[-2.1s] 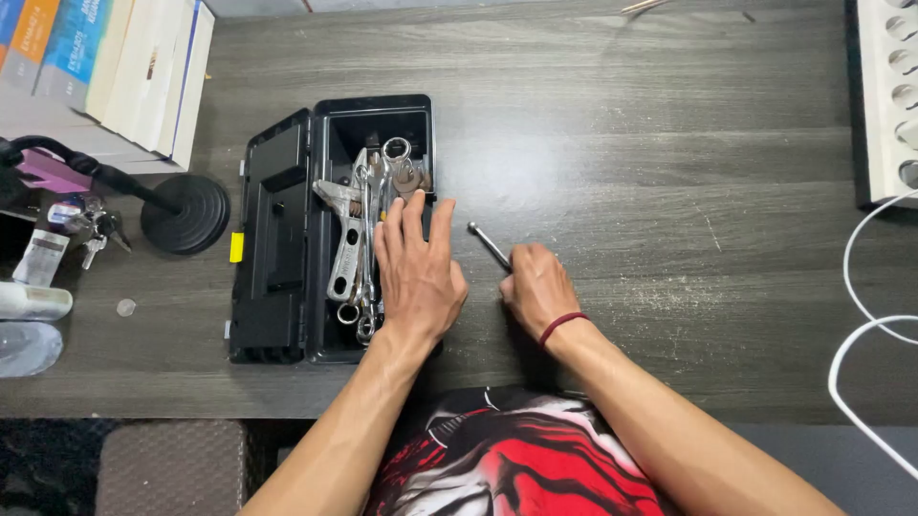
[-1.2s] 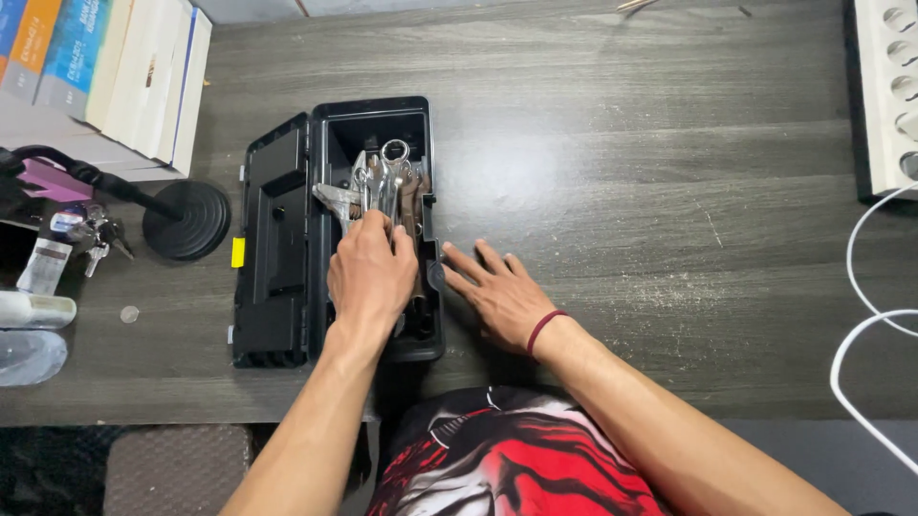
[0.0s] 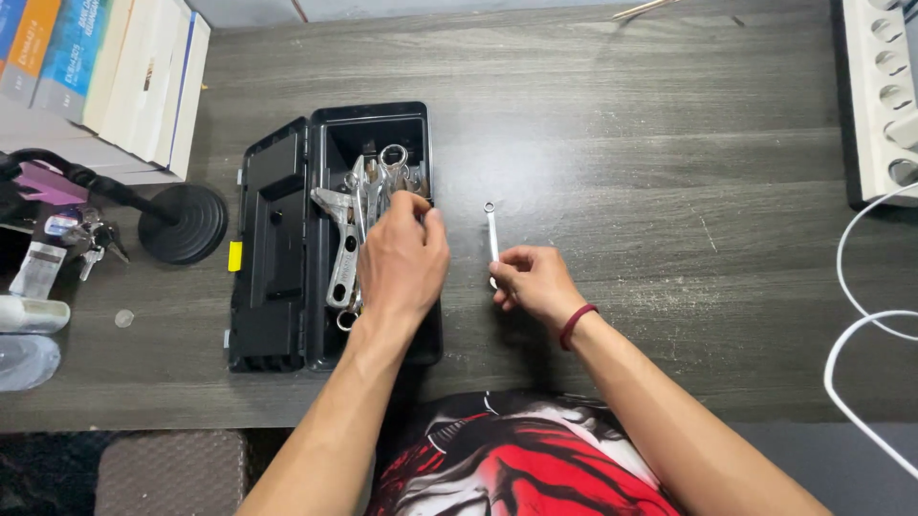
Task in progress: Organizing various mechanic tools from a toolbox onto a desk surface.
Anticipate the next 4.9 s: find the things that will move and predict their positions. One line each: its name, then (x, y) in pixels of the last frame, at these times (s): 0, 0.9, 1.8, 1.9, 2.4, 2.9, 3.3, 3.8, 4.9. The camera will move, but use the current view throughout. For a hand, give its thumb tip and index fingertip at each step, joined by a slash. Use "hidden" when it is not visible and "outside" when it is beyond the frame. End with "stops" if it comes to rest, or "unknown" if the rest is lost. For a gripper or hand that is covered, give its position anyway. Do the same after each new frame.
rusty brown open-end wrench: hidden (406, 216) (448, 212) (482, 231) (520, 246) (510, 248) stops
medium silver combination wrench: hidden hidden hidden hidden hidden hidden (403, 222) (394, 216) (494, 223)
left hand: (434, 213)/(422, 216) (417, 242)/(389, 237) (442, 207)/(443, 209) (475, 225)/(473, 221) (413, 230)/(395, 225) (414, 247)/(380, 234) (402, 243)/(385, 241) (387, 240)/(383, 241) (485, 243)/(490, 238)
right hand: (492, 266)/(491, 268) (503, 271)/(497, 262) (501, 240)/(486, 245) (493, 239)/(478, 238) (521, 259)/(516, 252) (513, 267)/(523, 250) (518, 262)/(523, 254) (521, 260)/(523, 253) (518, 222)/(499, 225)

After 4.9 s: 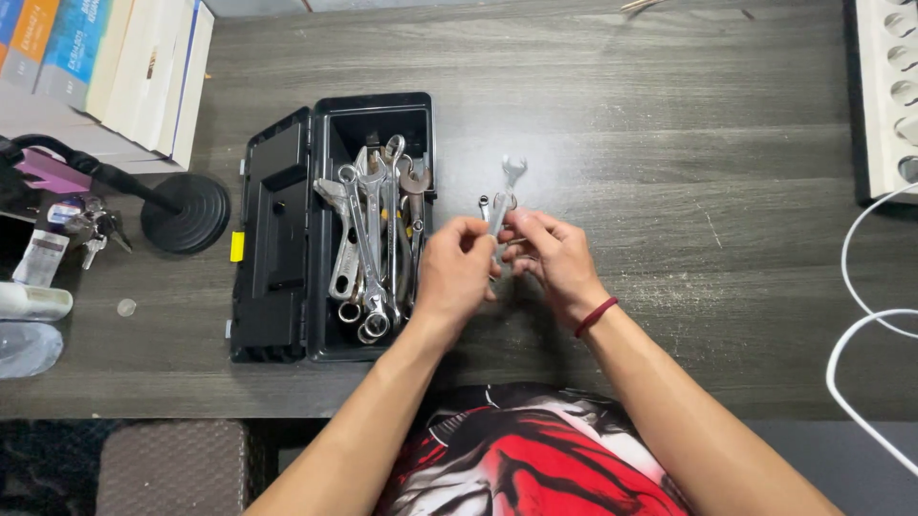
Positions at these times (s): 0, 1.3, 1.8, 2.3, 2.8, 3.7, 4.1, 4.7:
medium silver combination wrench: (498, 218) (545, 251) stops
silver adjustable wrench: (347, 235) (347, 235) (347, 235) (347, 235) (347, 235) (347, 235) (347, 235) (344, 206)
left hand: (489, 237)/(493, 232) (415, 235)/(383, 230) (415, 228)/(407, 234) (434, 224)/(417, 220) (404, 228)/(374, 211) (416, 252)/(366, 228) (402, 253)/(381, 250) (395, 230)/(378, 246)
right hand: (522, 216)/(503, 219) (541, 255)/(552, 243) (536, 255)/(551, 248) (540, 251)/(550, 251) stops

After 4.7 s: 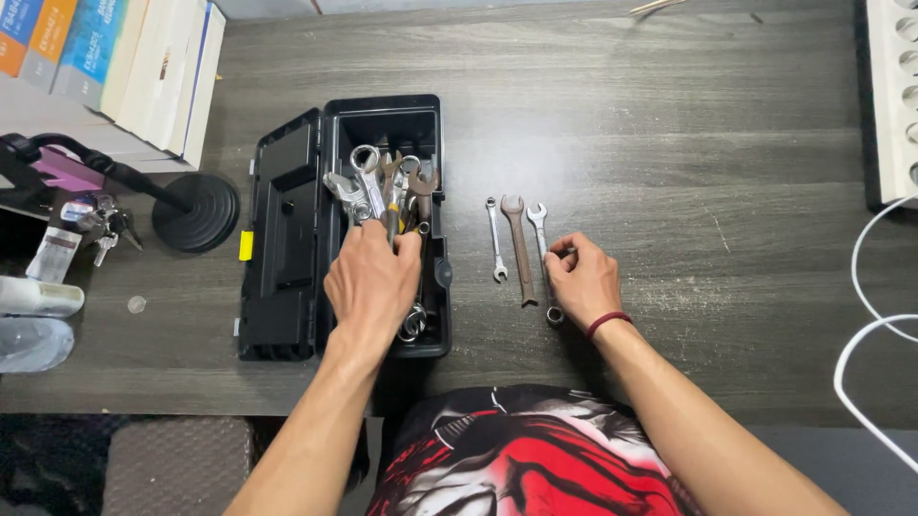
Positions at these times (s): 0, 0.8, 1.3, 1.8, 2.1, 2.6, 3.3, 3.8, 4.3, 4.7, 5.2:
longest silver combination wrench: hidden (410, 201) (418, 192) (403, 187) (433, 194) (481, 206) (549, 222) (555, 257) (542, 251) stops
gray-handled diagonal cutting pliers: (394, 215) (421, 206) (431, 188) (418, 180) (443, 166) (513, 187) (557, 214) (578, 233) (580, 234) (603, 229) (614, 230)
large silver combination wrench: hidden hidden hidden hidden hidden hidden hidden hidden (562, 267) (577, 283) (588, 281)
silver adjustable wrench: (354, 208) (360, 235) stops
left hand: (402, 233)/(384, 249) (417, 231)/(410, 250) (431, 208)/(421, 228) (414, 198)/(405, 226) (443, 186)/(429, 211) (508, 222)/(482, 213) (568, 243)/(551, 185) (547, 277)/(524, 276) (531, 259)/(509, 266) (536, 263)/(506, 270) (536, 265)/(504, 273)
right hand: (549, 255)/(557, 254) (548, 257)/(555, 253) (535, 238)/(551, 225) (522, 241)/(535, 225) (506, 231)/(507, 221) (517, 173)/(465, 197) (578, 180)/(546, 191) (606, 190)/(585, 205) (605, 190)/(585, 203) (626, 179)/(600, 205) (669, 174)/(632, 204)

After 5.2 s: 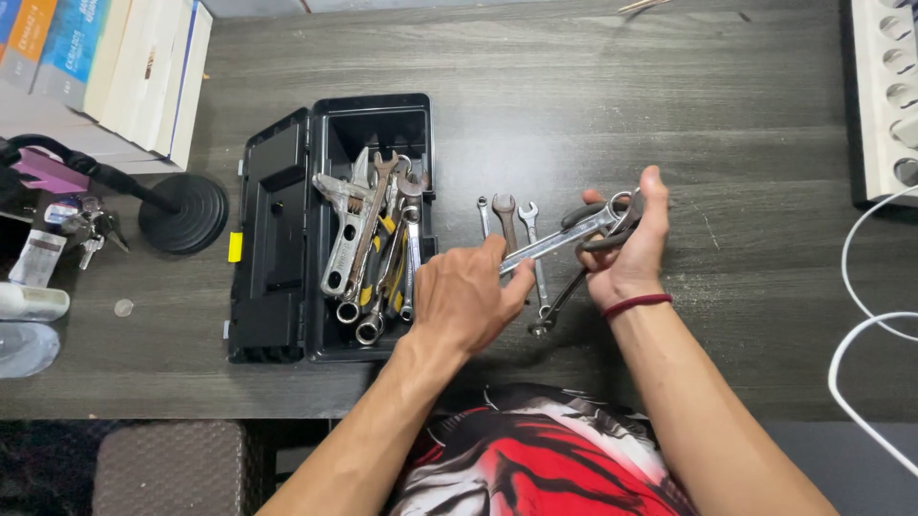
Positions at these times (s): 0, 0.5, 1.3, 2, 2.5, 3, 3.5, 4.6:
longest silver combination wrench: (539, 248) (518, 254) (473, 234) stops
gray-handled diagonal cutting pliers: (607, 225) (631, 227) (618, 229) (592, 229) (637, 237) (586, 242) (564, 240) (564, 248)
large silver combination wrench: (581, 277) (593, 278) (589, 277) (570, 264) (513, 255) (507, 245) (510, 241) (595, 243)
left hand: (528, 261)/(496, 270) (500, 267)/(470, 273) (489, 284)/(474, 258) (572, 282)/(561, 298) (511, 256)/(515, 284) (506, 250)/(511, 273) (501, 252)/(518, 265) (401, 239)/(385, 231)
right hand: (661, 167)/(624, 199) (667, 173)/(641, 196) (629, 201)/(605, 211) (608, 203)/(574, 204) (626, 233)/(642, 239) (564, 257)/(605, 238) (548, 234)/(576, 216) (608, 247)/(610, 238)

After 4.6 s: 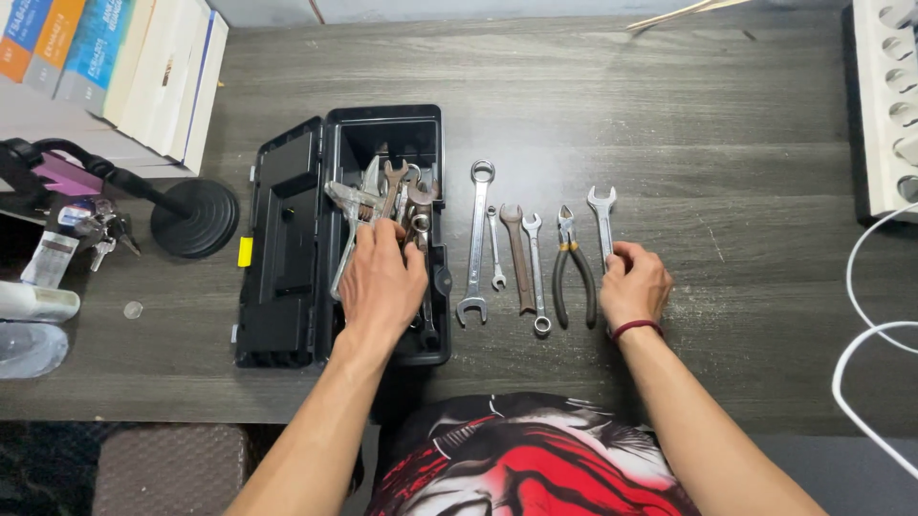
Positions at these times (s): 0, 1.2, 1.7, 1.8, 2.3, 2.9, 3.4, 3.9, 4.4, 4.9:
short thin silver wrench: hidden hidden hidden hidden (532, 237) (651, 251) (635, 248) (627, 250) (620, 250) hidden
slim silver combination wrench: (425, 272) hidden (403, 233) (400, 210) (526, 280) (503, 266) (501, 256) (513, 265) stops
left hand: (411, 245)/(395, 237) (427, 251)/(409, 261) (415, 239)/(406, 253) (411, 219)/(403, 233) (524, 229)/(522, 255) (510, 271)/(482, 245) (526, 276)/(480, 241) (509, 228)/(499, 209) (418, 255)/(390, 241) (427, 259)/(392, 258)
right hand: (615, 257)/(617, 247) (594, 255)/(604, 235) (591, 253)/(606, 234) (592, 243)/(608, 223) (537, 222)/(515, 229) (647, 262)/(656, 238) (625, 267)/(640, 242) (624, 264)/(633, 241) (608, 259)/(623, 230) (593, 257)/(615, 225)

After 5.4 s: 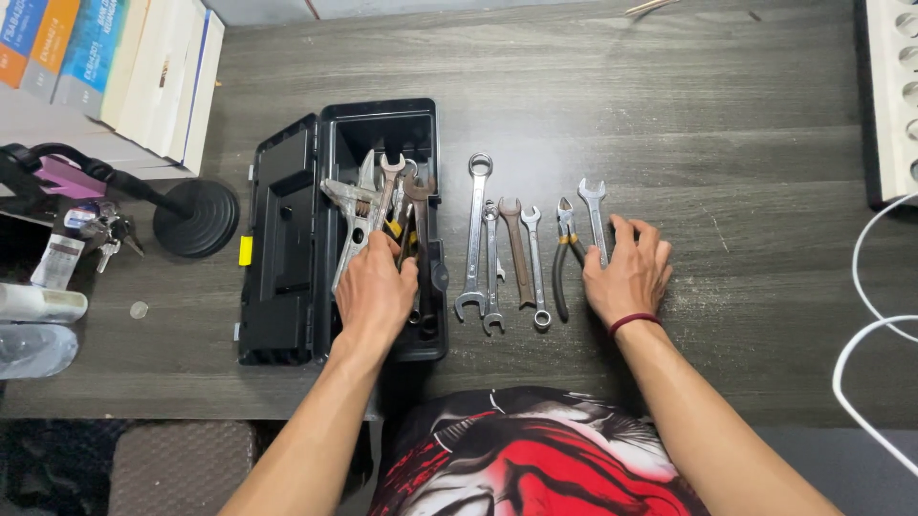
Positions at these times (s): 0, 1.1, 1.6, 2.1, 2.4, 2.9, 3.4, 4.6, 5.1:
short shiny combination wrench: hidden (509, 255) (521, 258) (518, 273) stops
yellow and black combination pliers: (400, 235) (411, 235) (411, 235) (411, 235) (411, 235) (411, 235) (411, 232) (512, 206) (654, 222)
silver adjustable wrench: (357, 235) (357, 235) (357, 235) (357, 235) (357, 235) (357, 235) (357, 235) (357, 235) (375, 200)
left hand: (411, 260)/(391, 256) (514, 278)/(508, 266) (511, 280)/(505, 256) (399, 205)/(381, 192) (411, 256)/(378, 236) (417, 262)/(387, 246) (395, 259)/(382, 239) (505, 206)/(512, 196) (385, 210)/(377, 209)
right hand: (593, 252)/(615, 219) (565, 255)/(605, 213) (566, 256)/(605, 214) (567, 255)/(605, 215) (566, 256)/(605, 216) (565, 257)/(604, 216) (566, 257)/(604, 216) (490, 248)/(498, 215) (620, 242)/(680, 217)

